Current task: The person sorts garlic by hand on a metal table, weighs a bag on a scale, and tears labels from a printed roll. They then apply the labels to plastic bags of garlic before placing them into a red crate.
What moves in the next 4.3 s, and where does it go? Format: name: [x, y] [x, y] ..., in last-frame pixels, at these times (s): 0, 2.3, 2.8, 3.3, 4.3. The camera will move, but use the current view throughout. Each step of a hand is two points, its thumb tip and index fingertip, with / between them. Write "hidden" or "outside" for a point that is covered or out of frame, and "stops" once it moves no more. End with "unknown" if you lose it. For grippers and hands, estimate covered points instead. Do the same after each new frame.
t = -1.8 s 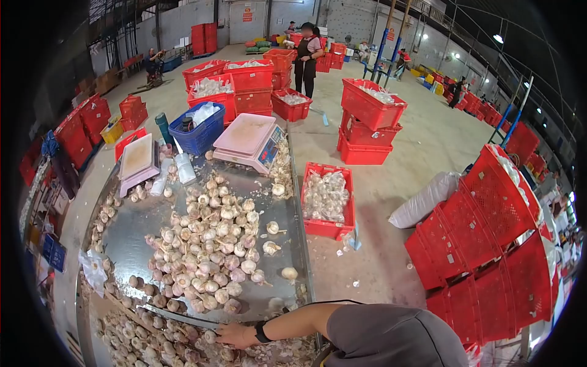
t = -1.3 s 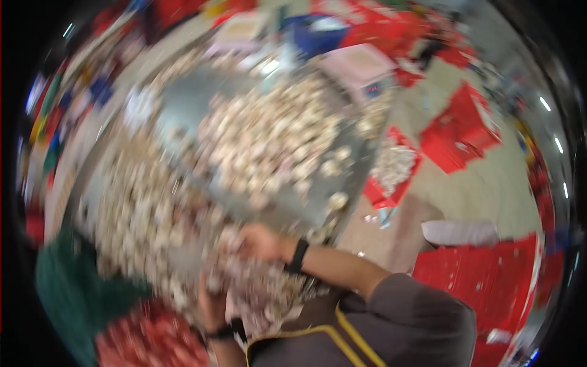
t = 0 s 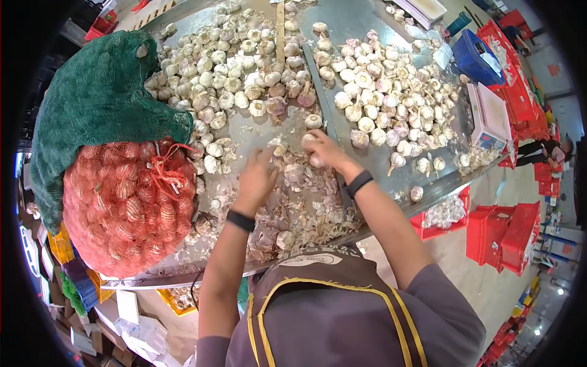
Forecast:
pinkish garlic bulb: [317, 160] hidden hidden [313, 236] [334, 223]

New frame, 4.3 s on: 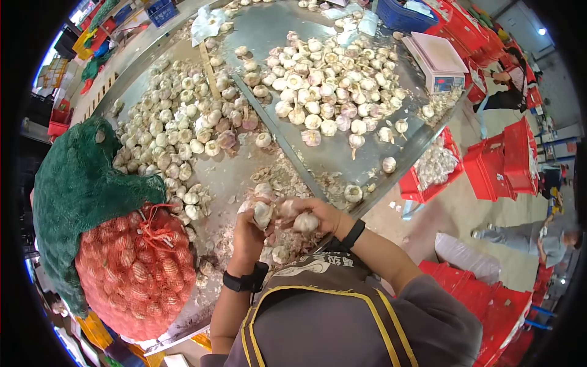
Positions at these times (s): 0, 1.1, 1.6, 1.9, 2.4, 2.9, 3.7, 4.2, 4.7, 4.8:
white garlic bulb: [262, 215] [255, 231] [269, 232] hidden hidden hidden [284, 234] [300, 261] [318, 282] [323, 278]
pinkish garlic bulb: [306, 222] [335, 123] hidden hidden hidden hidden hidden hidden hidden hidden
white garlic bulb: [353, 194] [353, 194] [347, 196] [352, 139] hidden hidden hidden hidden hidden hidden
left hand: [251, 210]/[267, 202] [246, 229]/[258, 221] [264, 228]/[274, 222] [261, 230]/[271, 224] [254, 224]/[265, 232] [268, 221]/[276, 225] [298, 232]/[285, 221] [308, 266]/[297, 253] [331, 286]/[316, 273] [333, 282]/[319, 270]
right hand: [294, 206]/[279, 203] [336, 127]/[335, 121] [350, 208]/[346, 195] [348, 146]/[355, 130] [343, 89]/[345, 77] [351, 83]/[355, 71] [296, 215]/[282, 209] [307, 259]/[287, 254] [320, 281]/[307, 276] [328, 280]/[314, 274]

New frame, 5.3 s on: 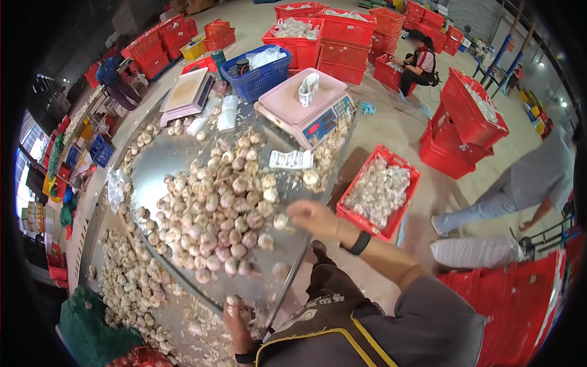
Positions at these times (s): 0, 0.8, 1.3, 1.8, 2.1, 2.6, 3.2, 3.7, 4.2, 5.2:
short printed label strip: [308, 89] [312, 81] [299, 42] [284, 5] [162, 176] [222, 222] stops
long printed label strip: [291, 160] [291, 160] [291, 160] [291, 160] [291, 160] [291, 160] [268, 155] [237, 179] [246, 198] [254, 174]
white garlic bulb: [234, 306] [208, 240] [205, 241] [201, 247] [219, 222] [229, 238] [217, 233] [233, 199] [236, 212] [239, 204]
left hand: [236, 301]/[238, 299] [213, 229]/[212, 231] [215, 230]/[210, 231] [208, 235]/[206, 232] [230, 210]/[220, 203] [238, 227]/[238, 230] [222, 223]/[212, 217] [238, 187]/[240, 190] [244, 203]/[243, 208] [251, 189]/[253, 195]
right hand: [293, 220]/[289, 210] [304, 47]/[305, 59] [290, 22]/[294, 24] outside [217, 173]/[218, 176] [247, 200]/[243, 199] [266, 152]/[261, 150] [250, 182]/[238, 164] [245, 187]/[242, 182] [265, 169]/[266, 171]

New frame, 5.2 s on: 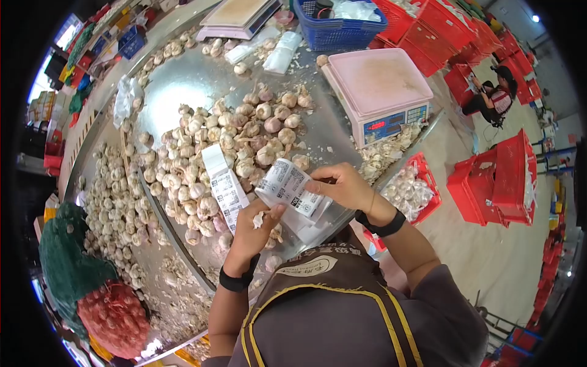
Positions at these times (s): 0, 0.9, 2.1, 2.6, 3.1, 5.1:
long printed label strip: [292, 188] [506, 199] [479, 310] [482, 298] [484, 283] outside
long printed label strip: hidden [314, 101] [400, 174] [455, 220] [481, 246] hidden
white garlic bulb: [260, 219] [274, 74] hidden hidden hidden [482, 366]
left hand: [281, 209]/[281, 210] [298, 58]/[292, 55] unknown
right hand: [309, 188]/[308, 186] [521, 198]/[520, 196] [517, 331]/[523, 323] unknown

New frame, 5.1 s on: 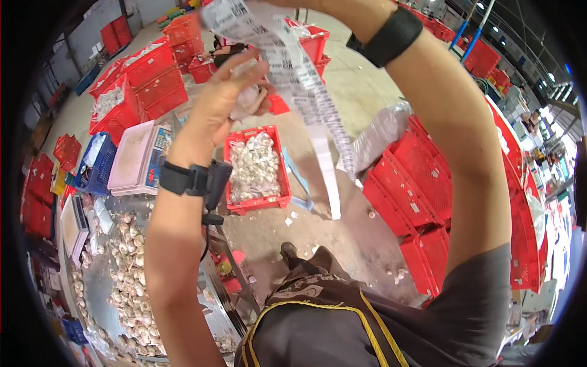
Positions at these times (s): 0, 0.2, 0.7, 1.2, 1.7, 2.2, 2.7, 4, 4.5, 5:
long printed label strip: [293, 78] [259, 72] [232, 80] [231, 81] [237, 83] [237, 85] [241, 89] [287, 83] [254, 101] [353, 53]
white garlic bulb: [246, 92] [233, 98] [211, 122] [211, 134] [219, 136] [220, 139] [227, 141] hidden hidden hidden
left hand: [263, 68]/[263, 58] [249, 81]/[242, 66] [225, 105]/[227, 107] [226, 117]/[228, 117] [233, 122]/[234, 120] [235, 124]/[238, 125] [240, 129]/[242, 128] [168, 286]/[159, 281] [246, 114]/[224, 81] [287, 62]/[273, 43]
right hand: outside outside/[237, 1] [237, 17]/[234, 13] [239, 23]/[232, 21] [239, 29]/[235, 26] [239, 31]/[236, 28] [241, 36]/[237, 32] [304, 31]/[297, 25] [268, 56]/[260, 47] [379, 19]/[356, 18]

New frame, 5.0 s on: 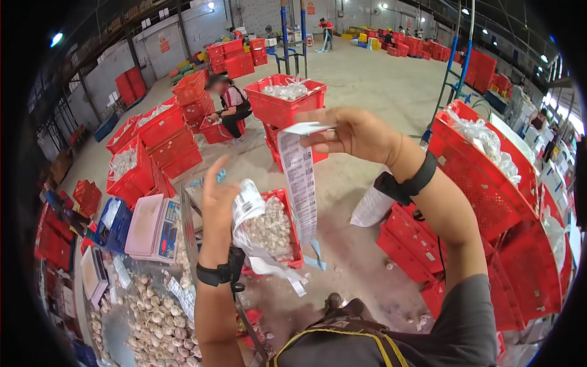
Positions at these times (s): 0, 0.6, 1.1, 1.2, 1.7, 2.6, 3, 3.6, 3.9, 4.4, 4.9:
long printed label strip: [298, 170] [329, 118] [327, 114] [324, 115] [314, 117] [320, 115] [322, 115] [317, 109] [311, 113] [309, 118] [307, 120]
left hand: [241, 182]/[229, 159] [323, 139]/[326, 143] [324, 136]/[326, 140] [321, 137]/[324, 141] [313, 142]/[315, 148] [318, 146]/[319, 152] [320, 147]/[322, 151] [316, 147]/[319, 149] [314, 148]/[316, 150] [314, 150]/[317, 153] [313, 154]/[316, 156]
right hand: [323, 116]/[300, 119] [350, 82]/[337, 83] [345, 77]/[340, 83] [340, 78]/[332, 83] [327, 78]/[321, 86] [329, 81]/[333, 92] [330, 83]/[335, 94] [327, 82]/[319, 88] [321, 116]/[310, 101] [315, 131]/[308, 111] [312, 134]/[306, 121]

